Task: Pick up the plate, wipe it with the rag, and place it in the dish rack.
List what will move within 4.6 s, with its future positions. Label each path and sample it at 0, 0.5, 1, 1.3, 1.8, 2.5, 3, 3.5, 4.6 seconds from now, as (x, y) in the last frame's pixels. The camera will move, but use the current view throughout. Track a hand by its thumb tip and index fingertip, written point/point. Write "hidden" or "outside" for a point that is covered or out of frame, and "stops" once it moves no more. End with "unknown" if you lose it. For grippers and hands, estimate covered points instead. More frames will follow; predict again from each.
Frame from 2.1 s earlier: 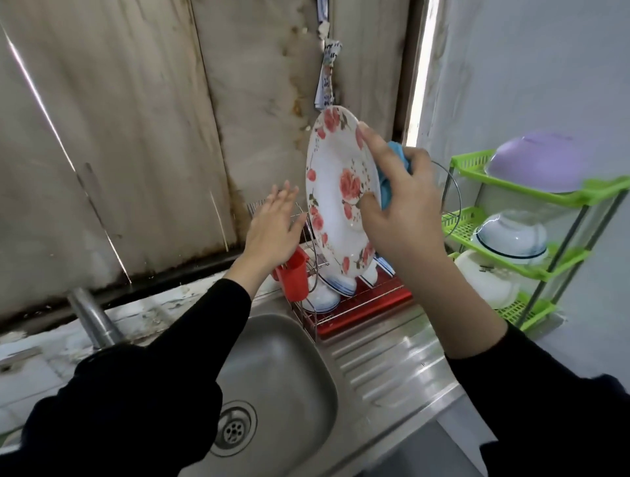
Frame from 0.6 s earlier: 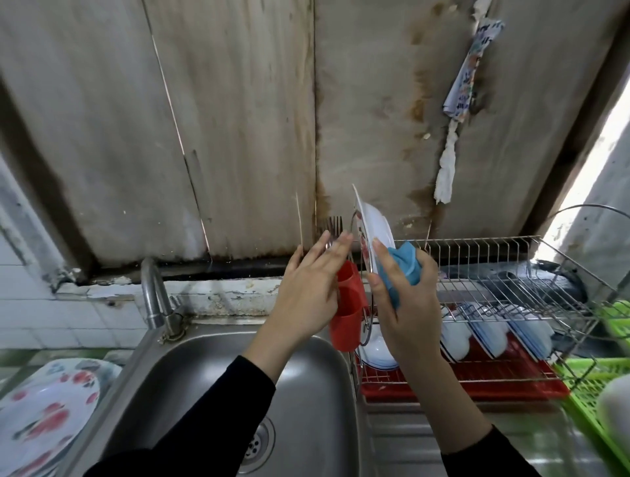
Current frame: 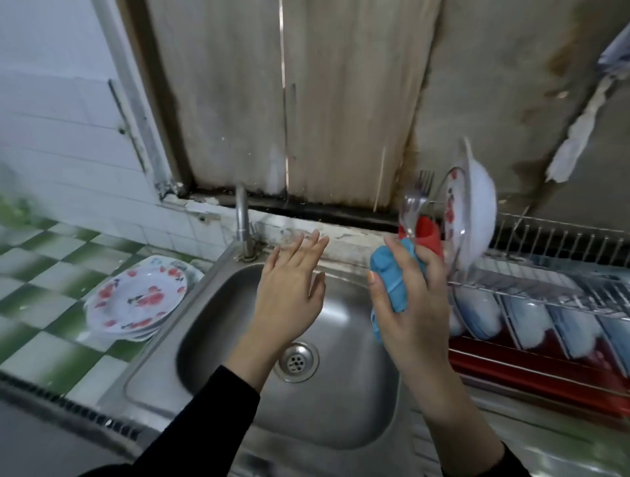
blue rag: (392, 278) (199, 332) (145, 304) (143, 301) (157, 301) (160, 293) (117, 233) (8, 218) (41, 224)
white rose-patterned plate: (138, 298) (138, 298) (138, 298) (139, 298) (127, 301) (137, 287) (105, 247) (84, 252) (75, 244)
left hand: (313, 276)/(318, 238) (147, 330)/(163, 299) (128, 326)/(136, 313) (141, 326)/(144, 315) (125, 319)/(135, 311) (98, 282)/(107, 266) (24, 226)/(26, 212) outside outside
right hand: (370, 275)/(384, 240) (185, 326)/(195, 301) (130, 290)/(140, 276) (130, 286)/(137, 275) (148, 281)/(153, 272) (153, 269)/(154, 260) (109, 219)/(109, 191) outside (26, 218)/(26, 174)

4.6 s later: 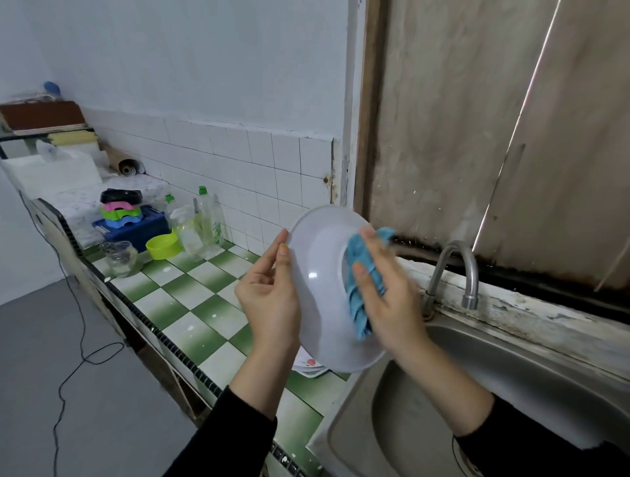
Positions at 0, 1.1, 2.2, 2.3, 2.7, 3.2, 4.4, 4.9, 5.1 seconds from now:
blue rag: (362, 278) (416, 274) (443, 269) (448, 269) (407, 299) (314, 282) (287, 342) (281, 338) (340, 314)
white rose-patterned plate: (335, 288) (342, 285) (365, 278) (366, 263) (334, 290) (344, 310) (312, 312) (319, 314) (310, 327)
left hand: (279, 247)/(278, 229) (280, 233)/(286, 221) (295, 238)/(309, 263) (280, 235)/(302, 262) (275, 266)/(263, 232) (285, 257)/(293, 233) (241, 274)/(253, 248) (258, 275)/(267, 247) (259, 281)/(266, 253)
right hand: (352, 271)/(357, 232) (411, 248)/(419, 227) (452, 241)/(451, 236) (459, 240)/(456, 239) (388, 277)/(383, 260) (302, 279)/(311, 237) (285, 356)/(272, 310) (279, 348)/(272, 299) (335, 315)/(329, 280)

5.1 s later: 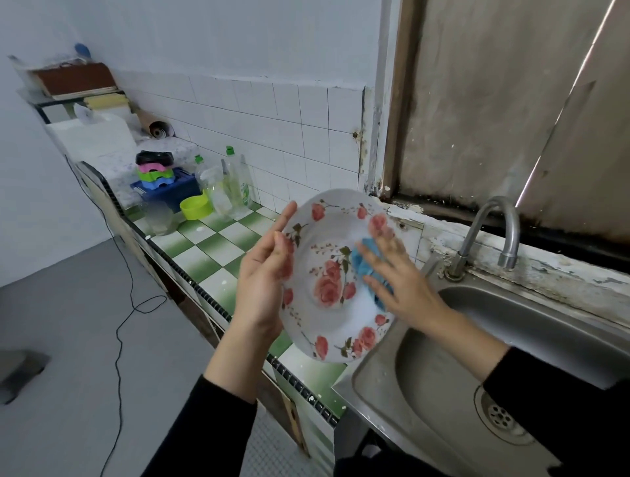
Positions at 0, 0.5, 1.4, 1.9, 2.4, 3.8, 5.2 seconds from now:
blue rag: (367, 268) (356, 271) (310, 291) (311, 268) (316, 218) (371, 218) outside
white rose-patterned plate: (338, 276) (330, 269) (339, 270) (340, 257) (341, 271) (318, 273) outside
left hand: (287, 229)/(294, 202) (285, 218)/(298, 194) (281, 224)/(287, 197) (280, 217)/(288, 189) (286, 224)/(288, 197) (272, 228)/(278, 207) (533, 324)/(558, 296)
right hand: (362, 269)/(357, 233) (353, 273)/(352, 238) (305, 303)/(299, 258) (312, 270)/(313, 226) (311, 206)/(324, 172) (364, 215)/(383, 179) outside

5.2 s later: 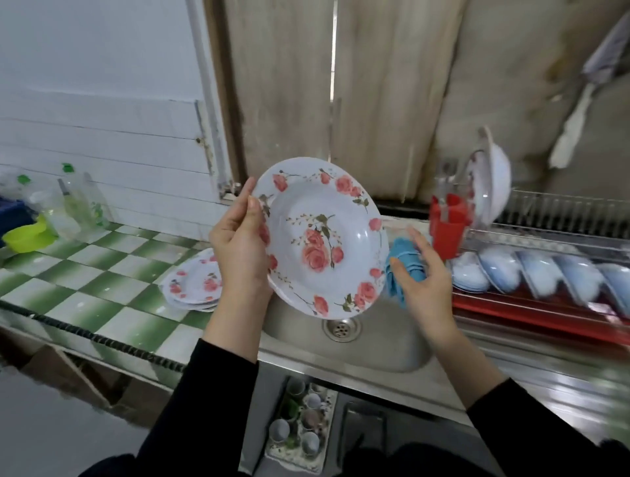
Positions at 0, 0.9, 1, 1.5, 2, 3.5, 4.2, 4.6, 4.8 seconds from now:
blue rag: (404, 267) outside outside outside outside (509, 224) (301, 279) (240, 277) (231, 279)
white rose-patterned plate: (318, 239) (565, 294) (585, 305) (623, 204) (569, 162) (549, 172) hidden hidden hidden
left hand: (257, 203)/(258, 183) (451, 257)/(440, 235) (471, 229)/(460, 204) (506, 195)/(504, 155) (496, 202)/(502, 160) (446, 235)/(435, 195) (256, 299)/(249, 284) (199, 291)/(197, 277) (202, 297)/(203, 285)
right hand: (390, 261)/(405, 228) (605, 297)/outside (621, 290)/outside outside (590, 163)/(609, 106) (489, 223)/(498, 194) (289, 276)/(290, 263) (228, 275)/(233, 262) (221, 274)/(226, 263)

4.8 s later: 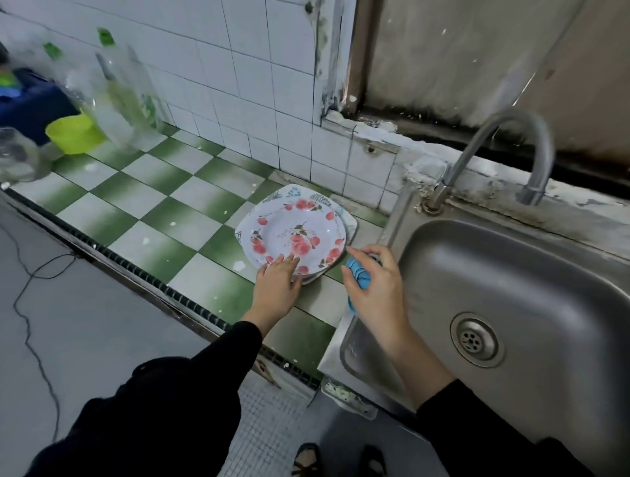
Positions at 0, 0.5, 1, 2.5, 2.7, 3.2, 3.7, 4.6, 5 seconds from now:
blue rag: (358, 276) (357, 276) (365, 273) (466, 195) (444, 150) (586, 84) (611, 170) (602, 116) (553, 101)
white rose-patterned plate: (295, 236) (295, 238) (298, 243) (361, 201) (438, 216) (496, 223) (481, 198) (498, 213) (478, 241)
left hand: (299, 274)/(297, 254) (303, 274)/(303, 260) (308, 277)/(305, 269) (322, 153)/(321, 126) (386, 151)/(402, 114) (452, 145)/(496, 103) (408, 117)/(450, 79) (461, 112)/(492, 83) (436, 156)/(496, 125)
right hand: (344, 267)/(350, 248) (343, 262)/(347, 246) (352, 258)/(356, 242) (461, 152)/(482, 131) (457, 116)/(450, 92) (578, 70)/(582, 31) (612, 149)/outside outside/(620, 58) (551, 72)/(548, 26)

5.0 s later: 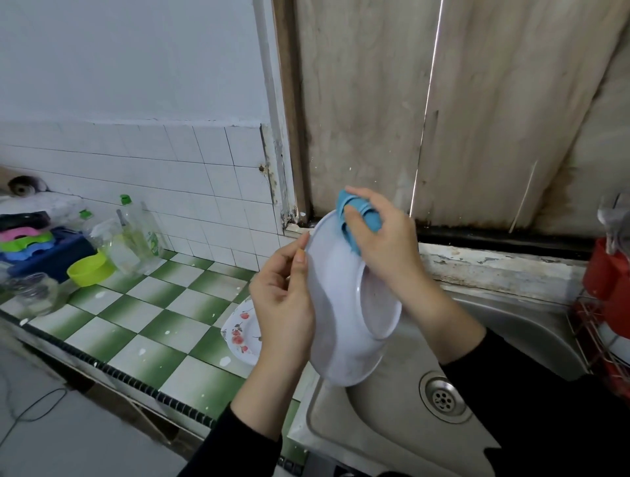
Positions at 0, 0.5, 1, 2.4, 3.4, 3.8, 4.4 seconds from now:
blue rag: (356, 217) (364, 305) (380, 216) (429, 231) (421, 264) (463, 238) (398, 265)
white rose-patterned plate: (349, 295) (327, 256) (348, 277) (357, 270) (351, 255) (363, 249) (345, 296)
left hand: (297, 253)/(308, 238) (243, 235)/(247, 220) (300, 220)/(312, 206) (301, 229)/(307, 218) (286, 218)/(297, 205) (280, 230)/(289, 226) (288, 254)/(288, 224)
right hand: (346, 207)/(343, 188) (357, 303)/(363, 273) (369, 213)/(362, 181) (429, 219)/(426, 205) (438, 240)/(430, 235) (488, 218)/(462, 211) (411, 235)/(397, 235)

